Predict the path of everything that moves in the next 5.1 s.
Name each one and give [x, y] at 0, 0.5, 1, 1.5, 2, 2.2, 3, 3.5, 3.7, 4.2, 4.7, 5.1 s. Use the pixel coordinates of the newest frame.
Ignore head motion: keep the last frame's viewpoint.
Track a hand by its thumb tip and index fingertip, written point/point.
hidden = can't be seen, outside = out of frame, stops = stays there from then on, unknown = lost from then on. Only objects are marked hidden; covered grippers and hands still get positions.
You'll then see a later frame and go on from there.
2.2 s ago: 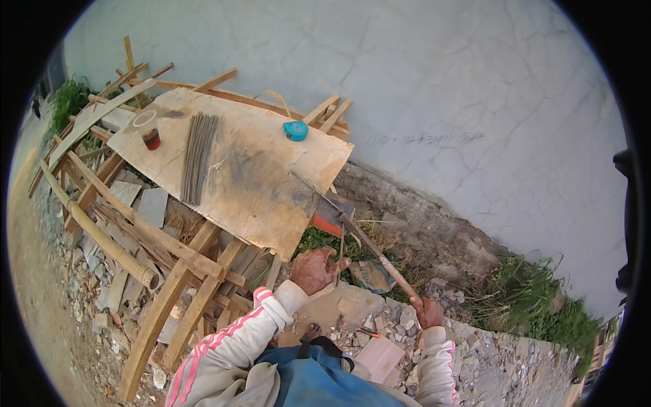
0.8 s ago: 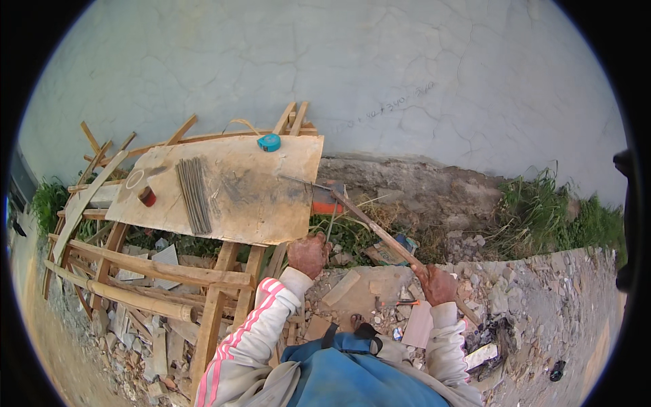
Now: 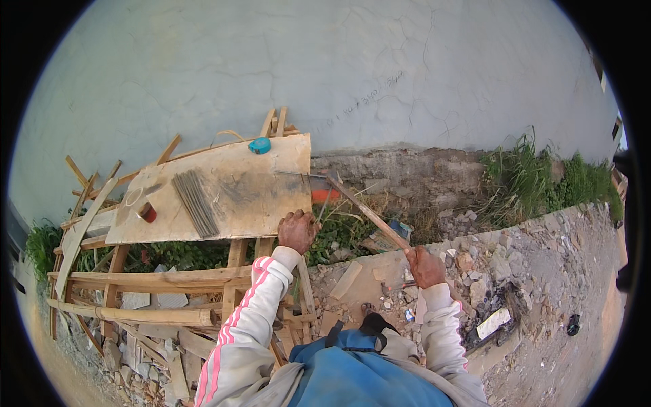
long rusty rebar bending key: [381, 225] [377, 231] [372, 226] [389, 188] [361, 148] [348, 162] [337, 170] [338, 175] [341, 174] [386, 183] [376, 173] [375, 173]
bent steel rod: [325, 180] [327, 180] [322, 184] [327, 149] [320, 164] [316, 173] [310, 188] stops
left hand: [316, 225]/[310, 222] [307, 225]/[302, 221] [308, 228]/[307, 216] [323, 189]/[318, 190] [318, 198]/[317, 209] [313, 207]/[311, 216] [310, 197]/[304, 196] stops
right hand: [407, 251]/[417, 255] [397, 260]/[406, 262] [397, 256]/[404, 264] [383, 204]/[385, 208] [370, 171]/[366, 173] [363, 183]/[361, 189] [357, 191]/[359, 195] [359, 194]/[360, 199] [359, 192]/[362, 197] [401, 181]/[406, 178] [384, 163]/[387, 158] [382, 163]/[388, 157]

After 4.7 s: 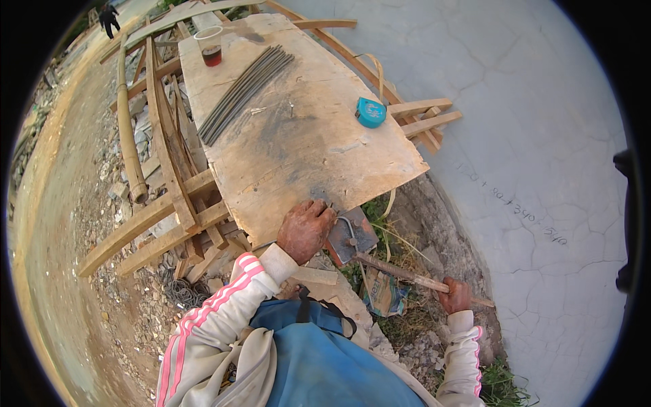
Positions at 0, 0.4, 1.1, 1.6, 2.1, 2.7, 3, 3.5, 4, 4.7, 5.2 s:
long rusty rebar bending key: [419, 280] [419, 279] [417, 293] [394, 321] [395, 314] [369, 330] [360, 336] [365, 335] [340, 335] [339, 341] [327, 337]
bent steel rod: [344, 219] [345, 219] [348, 219] [360, 221] [359, 219] [358, 221] [359, 223] stops
left hand: [331, 223]/[331, 216] [330, 222]/[328, 216] [335, 219]/[333, 212] [342, 214]/[345, 206] [338, 213]/[343, 205] [335, 215]/[338, 209] [337, 216]/[341, 209] [340, 216]/[344, 207] [340, 214]/[346, 204] [322, 272]/[319, 255] [318, 265]/[310, 251]
right hand: [436, 286]/[444, 288] [435, 284]/[446, 288] [455, 318]/[458, 330] [391, 377]/[398, 386] [401, 393]/[402, 402] outside outside outside outside outside [275, 406]/outside

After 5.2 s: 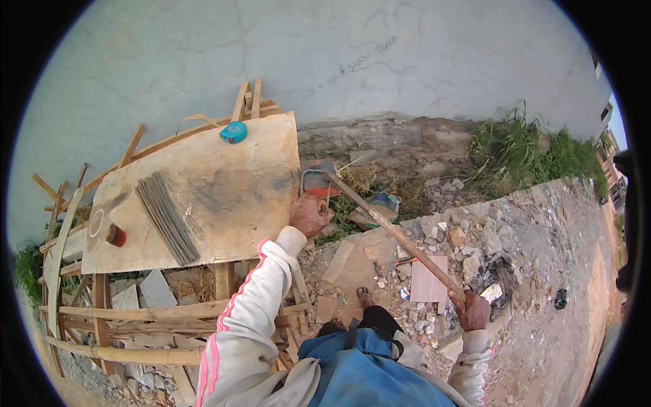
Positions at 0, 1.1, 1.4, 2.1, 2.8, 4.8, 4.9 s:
long rusty rebar bending key: [395, 233] [422, 182] [385, 158] [293, 132] [297, 155] [372, 156] [373, 157]
bent steel rod: [313, 171] [327, 169] [335, 179] [298, 175] [301, 186] [306, 184] [307, 184]
left hand: [331, 214]/[318, 218] [336, 186]/[329, 191] [342, 201]/[342, 213] [291, 184]/[295, 196] [288, 200]/[283, 203] [295, 193]/[291, 194] [296, 193]/[292, 194]
right hand: [451, 292]/[465, 303] [415, 262]/[418, 270] [389, 222]/[385, 224] [340, 177]/[341, 181] [337, 182]/[344, 186] [384, 132]/[395, 129] [385, 132]/[396, 130]

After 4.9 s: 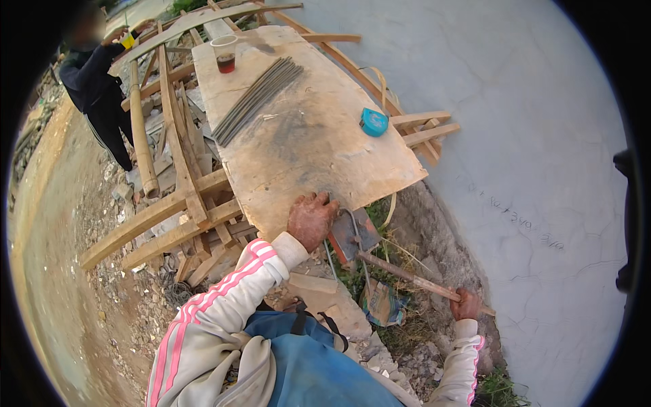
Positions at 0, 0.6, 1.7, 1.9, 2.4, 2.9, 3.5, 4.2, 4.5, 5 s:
long rusty rebar bending key: [419, 282] [411, 302] [351, 331] [357, 332] [358, 327] [341, 329] [330, 333] [322, 327] [341, 313] [379, 246]
bent steel rod: [348, 222] [350, 223] [353, 234] [353, 232] [356, 232] [356, 232] [353, 231] [352, 226] [350, 228] [346, 228]
right hand: [451, 286]/[458, 297] [438, 322]/[439, 331] [335, 373]/[341, 388] [339, 376]/[343, 388] [339, 370]/[342, 377] [315, 367]/[320, 379] [302, 363]/[315, 373] [296, 362]/[305, 372] [303, 351]/[307, 357] [332, 253]/[325, 254]

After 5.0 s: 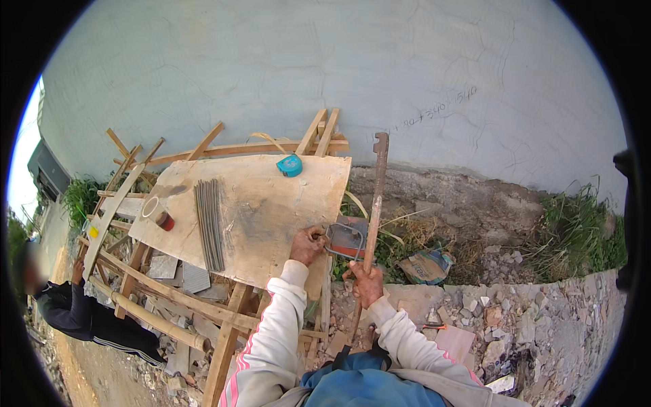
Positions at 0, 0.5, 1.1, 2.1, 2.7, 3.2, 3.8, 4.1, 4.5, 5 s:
long rusty rebar bending key: [373, 226] [372, 186] [340, 196] [396, 227] [422, 226] [415, 214] [417, 218] [424, 230] [424, 262] [419, 286]
left hand: [325, 238]/[326, 234] [327, 248]/[325, 244] [321, 250]/[315, 253] [328, 250]/[327, 239] [329, 248]/[327, 237] unknown
right hand: [354, 261]/[351, 268] [365, 234]/[367, 242] [357, 237]/[365, 241] [418, 248]/[423, 247] [444, 223]/[449, 218] [431, 202]/[439, 197] [431, 204]/[440, 204] [445, 221]/[450, 221] [450, 277]/[462, 272] [430, 309]/[446, 312]

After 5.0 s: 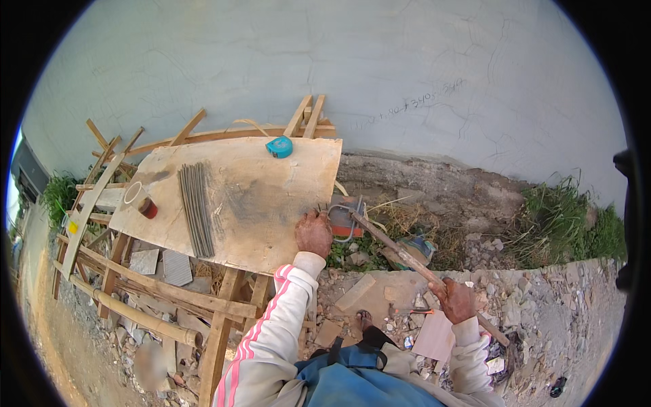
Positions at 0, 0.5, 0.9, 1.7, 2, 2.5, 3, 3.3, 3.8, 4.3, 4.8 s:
long rusty rebar bending key: [415, 265] [412, 266] [415, 274] [387, 295] [404, 283] [386, 294] [402, 254] [410, 215] [414, 180] [406, 179] [402, 180]
left hand: [325, 223]/[324, 214] [327, 219]/[324, 215] [327, 219]/[324, 215] [327, 219]/[325, 214] [327, 220]/[325, 216] [320, 215]/[319, 208] [330, 215]/[330, 214] [342, 210]/[343, 210] [333, 232]/[331, 226] [330, 240]/[331, 232] [322, 237]/[320, 232]
right hand: [429, 286]/[443, 289] [430, 288]/[441, 296] [448, 303]/[447, 315] [412, 362]/[411, 376] [447, 344]/[449, 365] [408, 357]/[403, 366] [436, 331]/[444, 337] [431, 295]/[436, 303] [434, 257]/[436, 264] [430, 250]/[429, 254] [431, 250]/[431, 256]

